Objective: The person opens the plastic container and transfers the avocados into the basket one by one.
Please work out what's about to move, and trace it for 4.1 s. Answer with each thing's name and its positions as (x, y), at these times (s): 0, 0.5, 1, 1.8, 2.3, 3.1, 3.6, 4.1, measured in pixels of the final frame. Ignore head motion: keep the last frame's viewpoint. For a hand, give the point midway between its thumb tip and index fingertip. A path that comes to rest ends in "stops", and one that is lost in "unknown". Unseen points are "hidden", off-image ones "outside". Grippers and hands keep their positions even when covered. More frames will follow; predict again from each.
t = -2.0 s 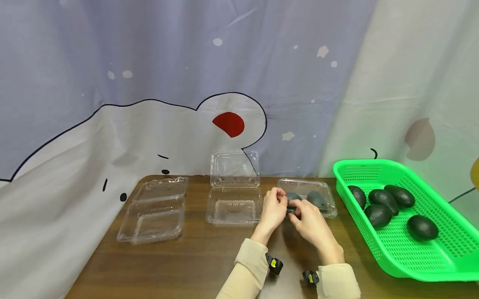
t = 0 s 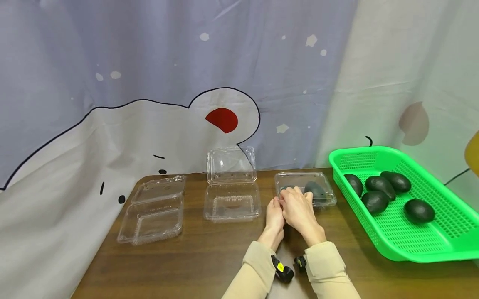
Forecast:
right hand: (280, 201) (279, 196) (280, 199) (309, 204) (312, 199) (315, 185) (312, 173) (308, 159)

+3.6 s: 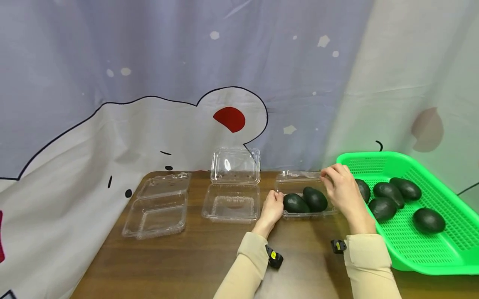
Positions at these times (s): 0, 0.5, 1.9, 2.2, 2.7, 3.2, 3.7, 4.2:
clear plastic clamshell container: (305, 195) (305, 190) (299, 182) stops
right hand: (319, 177) (315, 162) (294, 147) (291, 154) (295, 184) (284, 197) stops

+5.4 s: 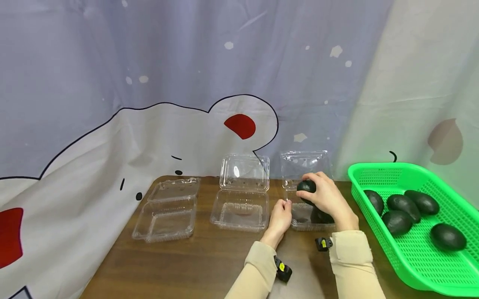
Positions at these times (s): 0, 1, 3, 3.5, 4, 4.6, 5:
dark green avocado: (308, 190) (369, 157) hidden hidden (423, 236) stops
right hand: (299, 184) (359, 160) unknown

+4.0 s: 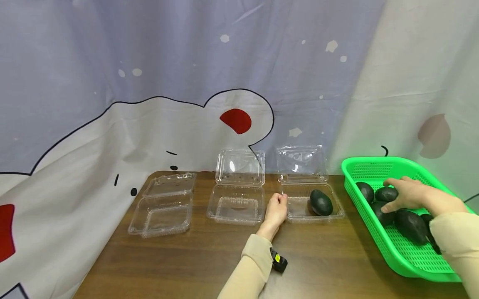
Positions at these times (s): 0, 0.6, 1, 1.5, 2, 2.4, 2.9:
dark green avocado: (321, 203) (321, 203) (321, 203) (317, 203) (306, 203) stops
right hand: (380, 197) (332, 180) (314, 184) (309, 188) (299, 197) stops

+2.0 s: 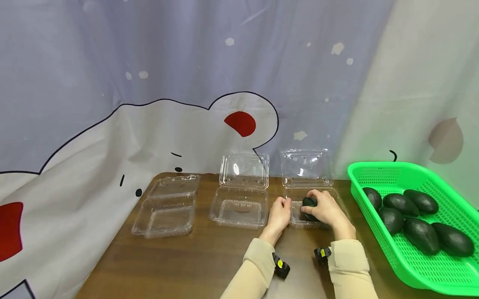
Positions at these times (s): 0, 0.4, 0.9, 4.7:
dark green avocado: (311, 208) (309, 208) (307, 206) (426, 257)
right hand: (303, 201) (301, 202) (299, 201) (387, 221)

